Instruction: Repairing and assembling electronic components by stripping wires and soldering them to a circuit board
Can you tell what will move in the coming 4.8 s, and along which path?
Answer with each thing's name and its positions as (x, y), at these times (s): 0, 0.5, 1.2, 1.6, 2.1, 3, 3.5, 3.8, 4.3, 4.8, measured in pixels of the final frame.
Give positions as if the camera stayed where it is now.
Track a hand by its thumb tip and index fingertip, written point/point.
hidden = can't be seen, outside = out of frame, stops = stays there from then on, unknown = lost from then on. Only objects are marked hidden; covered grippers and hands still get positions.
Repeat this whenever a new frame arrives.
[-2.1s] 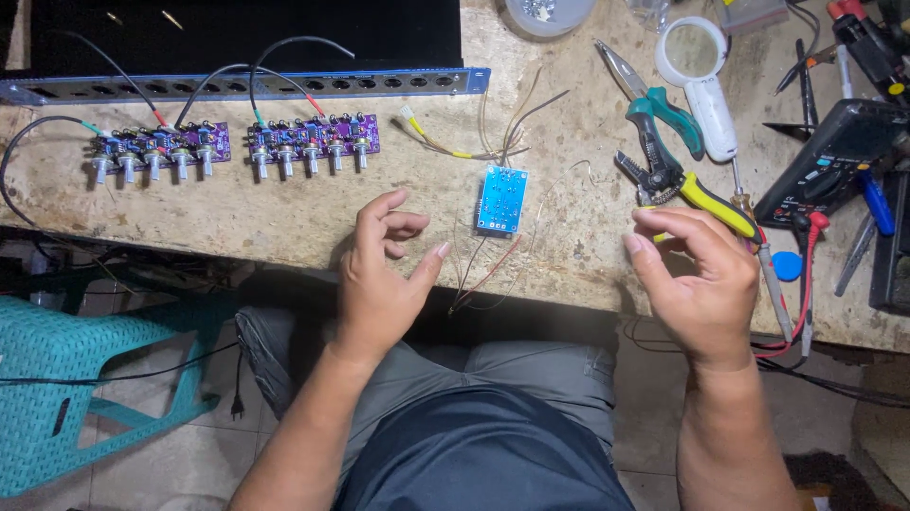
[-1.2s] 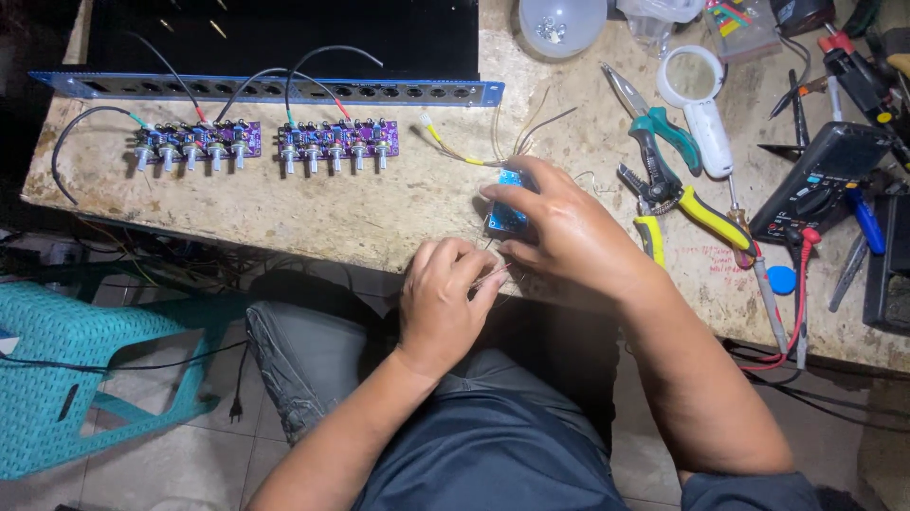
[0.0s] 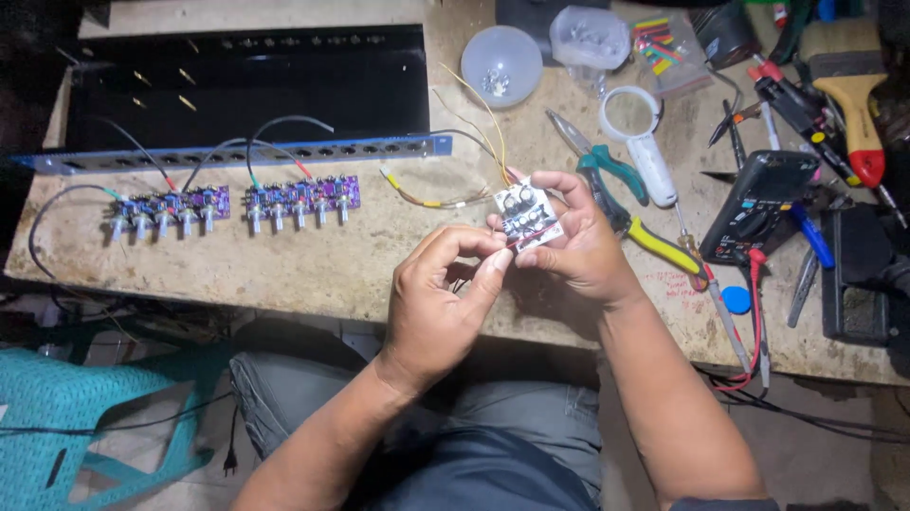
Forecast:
left hand: (505, 253)/(497, 251) (538, 108)/(538, 94) (524, 143)/(518, 125) (516, 153)/(505, 132) (525, 165)/(509, 135) (525, 152)/(508, 168) (525, 155)/(506, 173) (524, 152)/(507, 168) (518, 148)/(483, 176) (516, 143)/(509, 140)

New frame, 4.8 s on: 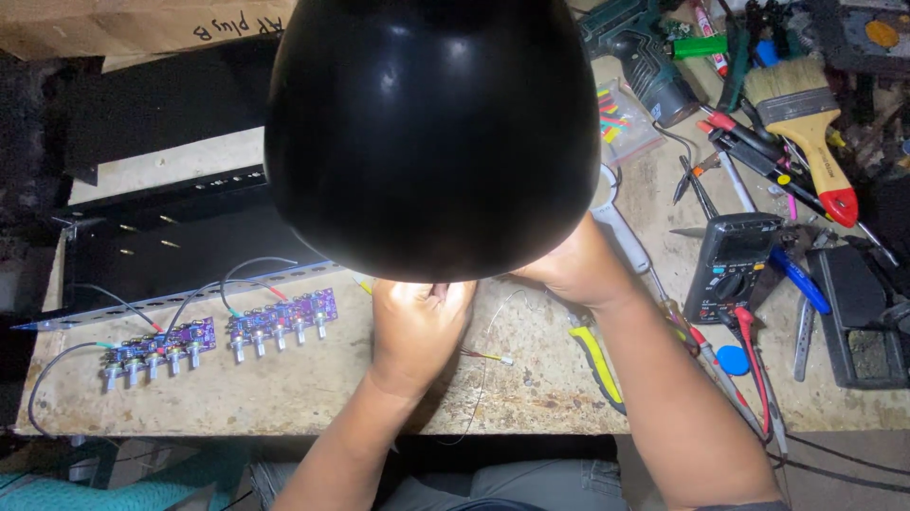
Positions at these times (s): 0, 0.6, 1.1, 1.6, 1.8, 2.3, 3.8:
left hand: (465, 263)/(458, 261) (477, 258)/(476, 251) (478, 260)/(478, 251) (479, 260)/(478, 250) (480, 262)/(476, 252) stops

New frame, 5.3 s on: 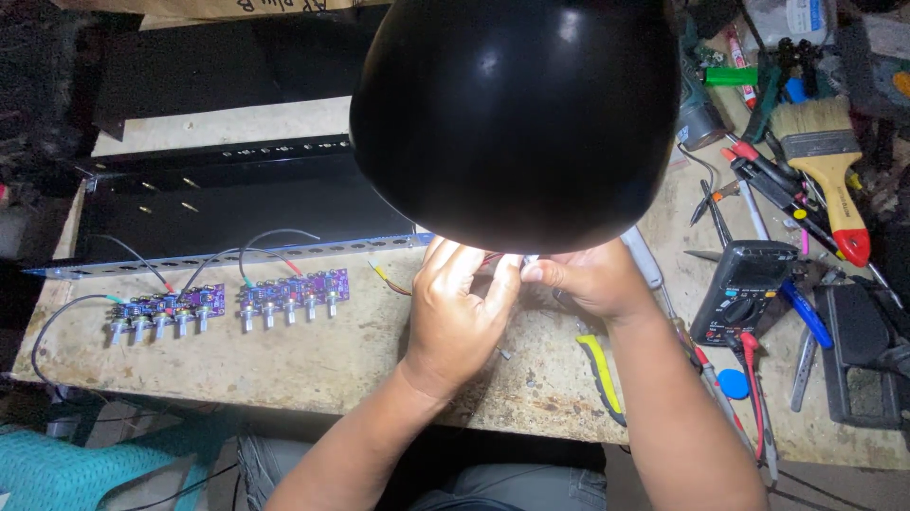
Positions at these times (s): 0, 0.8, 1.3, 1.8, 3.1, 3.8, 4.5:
left hand: (510, 256)/(509, 238) (521, 257)/(516, 258) (526, 264)/(525, 263) (521, 263)/(523, 258) (520, 255)/(521, 246) (519, 258)/(516, 259) (510, 248)/(511, 245)

